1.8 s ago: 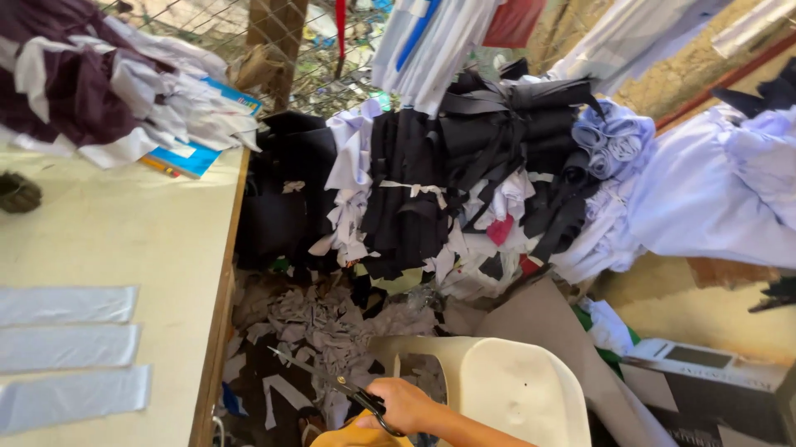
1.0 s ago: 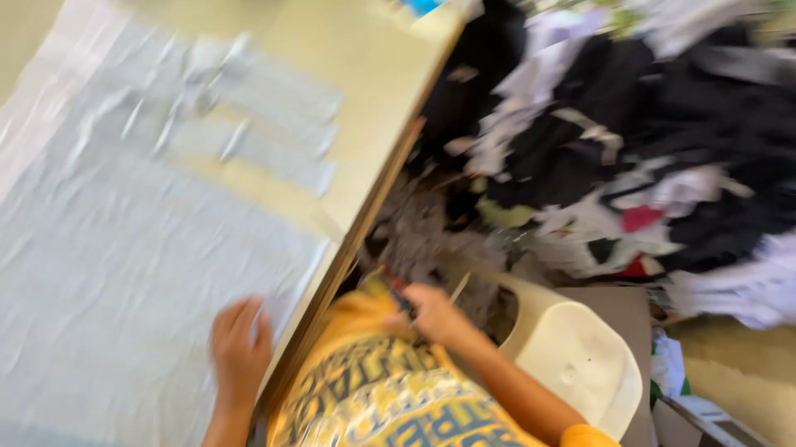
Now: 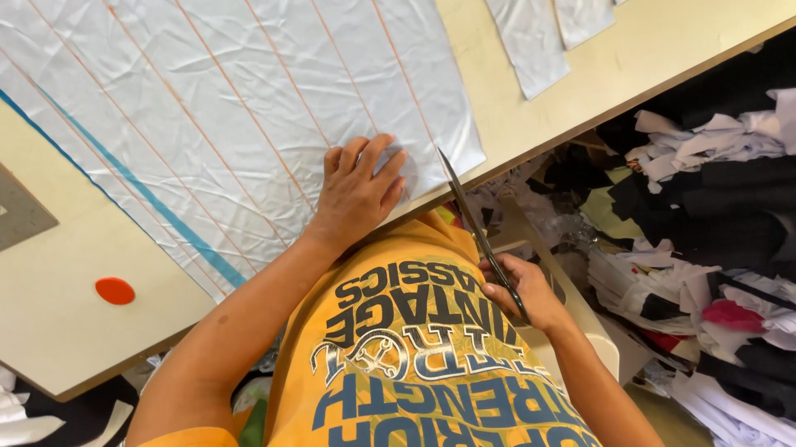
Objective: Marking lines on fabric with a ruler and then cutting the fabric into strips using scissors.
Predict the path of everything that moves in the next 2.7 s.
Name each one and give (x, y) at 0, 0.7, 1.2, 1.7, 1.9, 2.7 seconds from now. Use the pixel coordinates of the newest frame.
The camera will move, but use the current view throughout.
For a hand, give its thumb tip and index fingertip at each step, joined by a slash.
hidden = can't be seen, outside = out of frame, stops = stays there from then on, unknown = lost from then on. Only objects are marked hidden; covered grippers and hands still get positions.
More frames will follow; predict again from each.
black tailor's scissors: (479, 233) (477, 230) (467, 206) (457, 179) (450, 164) (428, 109)
pale blue fabric sheet with orange lines: (255, 106) (269, 128) (259, 119) (228, 98) (218, 92) (201, 70)
right hand: (483, 288)/(481, 268) (480, 287)/(485, 280) (467, 260)/(471, 252) (454, 235)/(458, 226) (445, 223)/(450, 211) (425, 169)/(432, 166)

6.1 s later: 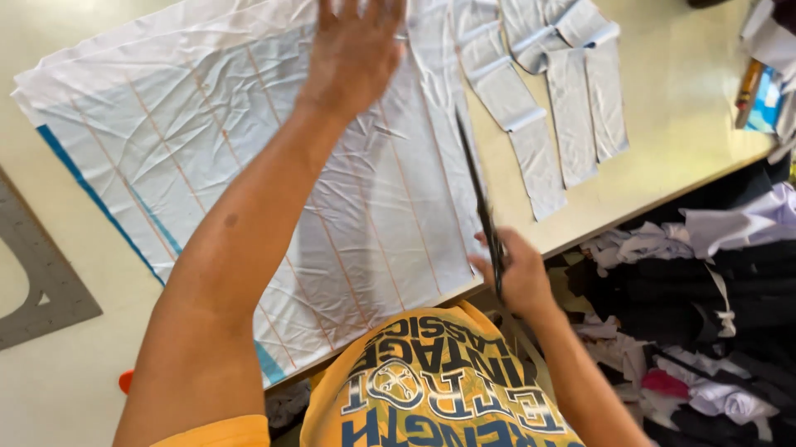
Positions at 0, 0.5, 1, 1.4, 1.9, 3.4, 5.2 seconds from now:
black tailor's scissors: (484, 209) (533, 223) (504, 342) (464, 341) (458, 329) (435, 261) (400, 152)
pale blue fabric sheet with orange lines: hidden (271, 143) (260, 186) (292, 213) (300, 233) (269, 197) hidden
pale blue fabric strip: (450, 130) (495, 136) (508, 184) stops
right hand: (467, 255)/(482, 239) (512, 271)/(535, 247) (499, 386)/(496, 366) (470, 388)/(465, 369) (457, 379)/(457, 362) (433, 313)/(437, 304) (393, 205)/(407, 216)

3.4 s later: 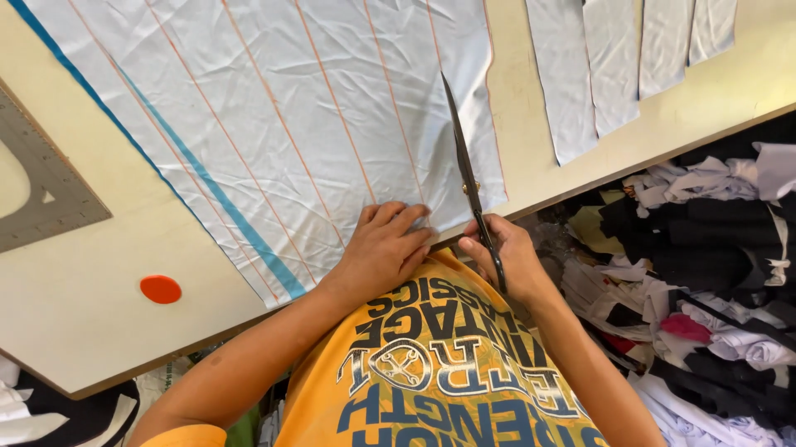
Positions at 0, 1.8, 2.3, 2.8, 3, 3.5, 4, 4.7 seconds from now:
black tailor's scissors: (470, 187) (444, 43) outside outside outside outside (530, 259) (513, 332)
pale blue fabric sheet with orange lines: (286, 112) hidden hidden hidden (305, 90) (287, 83) (254, 61) (254, 61)
pale blue fabric strip: (560, 77) (560, 77) (560, 77) (560, 77) (560, 77) (560, 77) (560, 77) outside
pale blue fabric strip: hidden hidden hidden hidden hidden (459, 12) (474, 26) (496, 35)
right hand: (464, 243)/(468, 235) (432, 110)/(445, 128) (418, 55)/(431, 86) (409, 12)/(430, 49) (408, 5)/(430, 44) outside/(434, 8) (501, 290)/(511, 287) (487, 344)/(478, 349)

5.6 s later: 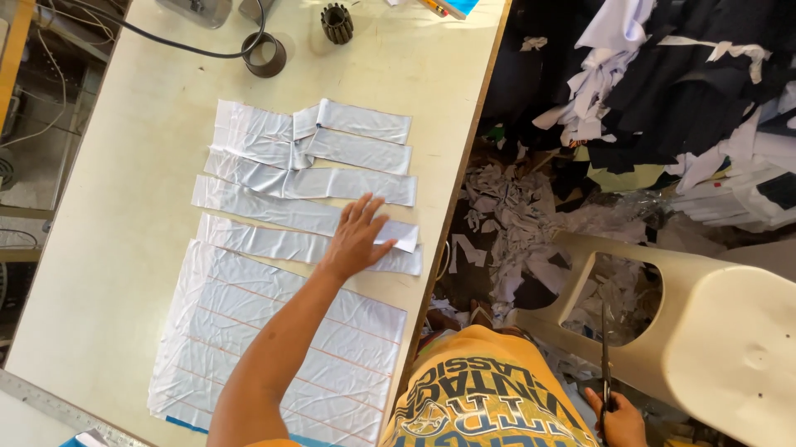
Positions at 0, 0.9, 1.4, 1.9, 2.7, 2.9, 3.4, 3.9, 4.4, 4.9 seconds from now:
black tailor's scissors: (606, 366) (600, 334) (548, 264) (483, 341) (446, 350) (450, 349) (422, 342) (398, 338) (375, 330) (350, 324)
pale blue fabric sheet with orange lines: (280, 348) (280, 348) (280, 348) (303, 343) (337, 352) (340, 354) (335, 356) (325, 357) (305, 358) (293, 361)
pale blue fabric strip: (302, 214) (385, 205) stops
left hand: (393, 238)/(386, 220) (338, 312)/(324, 298) (363, 406)/(353, 396) (382, 376)/(380, 370) (376, 373)/(375, 369) (374, 374)/(373, 369) (375, 373)/(373, 367) (375, 375)/(373, 367) (374, 380)/(375, 371) (372, 384)/(373, 371)
right hand: (587, 387)/(595, 404) (592, 374)/(602, 367) (559, 306)/(565, 288) (517, 373)/(514, 363) (474, 388)/(472, 372) (475, 382)/(479, 376) (446, 377)/(451, 370) (420, 373)/(427, 365) (393, 364)/(403, 356) (367, 358)/(378, 348)

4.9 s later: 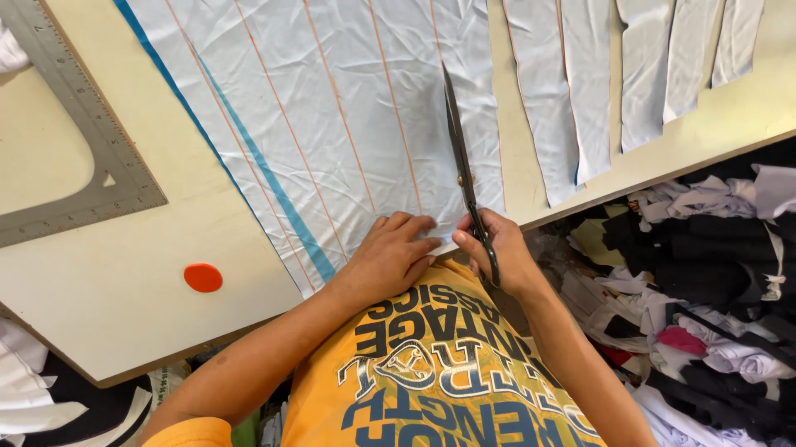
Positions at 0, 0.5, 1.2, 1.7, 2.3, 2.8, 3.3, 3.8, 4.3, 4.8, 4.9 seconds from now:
black tailor's scissors: (465, 179) (460, 137) (448, 73) (446, 29) outside outside (537, 219) (532, 288) (543, 301) stops
pale blue fabric sheet with orange lines: (336, 118) (335, 109) (324, 100) (324, 92) (321, 88) (323, 90) (298, 76) stops
pale blue fabric strip: (588, 87) (588, 87) (588, 87) (588, 87) (588, 87) (588, 87) (588, 87) (588, 87) (588, 87) (624, 14) (629, 18)
pale blue fabric strip: (542, 99) (542, 99) (542, 99) (542, 99) (542, 99) (542, 99) (542, 99) (542, 99) (567, 49) (557, 199) (557, 199)
pale blue fabric strip: hidden hidden hidden hidden hidden (468, 98) (478, 51) (533, 49) (555, 83) stops
left hand: (433, 257)/(438, 243) (432, 257)/(438, 242) (429, 255)/(439, 241) (430, 256)/(441, 240) (430, 256)/(441, 241) (431, 256)/(441, 241) (467, 188)/(475, 182) (526, 172)/(553, 166) (530, 161)/(534, 166) (579, 144)/(628, 120) (584, 139)/(632, 115)
right hand: (455, 232)/(459, 227) (448, 194)/(454, 195) (435, 130)/(446, 147) (433, 84)/(449, 115) (427, 20)/(441, 62) outside/(437, 26) (507, 259)/(519, 253) (508, 312)/(510, 312) (517, 322)/(515, 320) stops

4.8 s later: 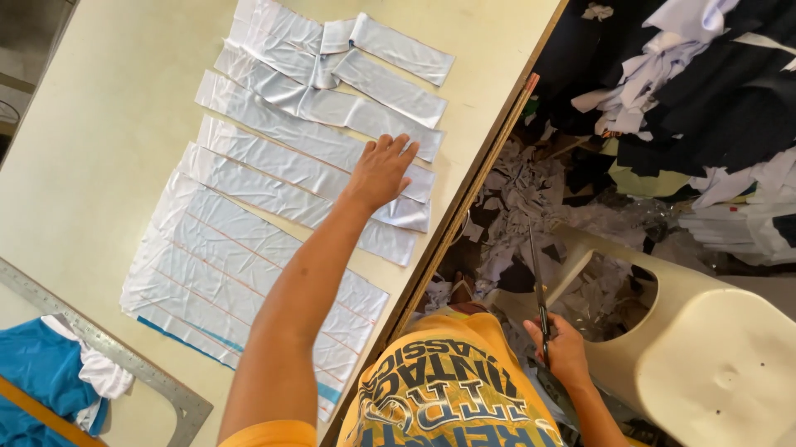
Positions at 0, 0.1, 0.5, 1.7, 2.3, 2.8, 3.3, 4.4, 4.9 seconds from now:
black tailor's scissors: (539, 288) (539, 289) (548, 301) (503, 293) (473, 326) (424, 340) (429, 340) (367, 315) (337, 304)
pale blue fabric sheet with orange lines: (243, 286) (243, 286) (243, 286) (243, 286) (290, 297) (309, 308) (316, 316) (291, 308) (282, 299)
pale blue fabric strip: (330, 108) (330, 108) (327, 107) (380, 163) stops
pale blue fabric strip: (311, 139) (311, 139) (380, 184) stops
left hand: (407, 181)/(413, 145) (410, 175)/(416, 140) (420, 148)/(414, 135) (270, 400)/(263, 394) (350, 353)/(350, 347) (347, 349)/(347, 342) (347, 348)/(345, 341) (342, 355)/(344, 343) (341, 360)/(342, 348)
right hand: (526, 322)/(533, 325) (526, 322)/(533, 324) (533, 332)/(539, 335) (522, 334)/(523, 322) (499, 363)/(499, 348) (445, 385)/(445, 364) (447, 384)/(448, 364) (379, 355)/(388, 344) (348, 341)/(359, 337)

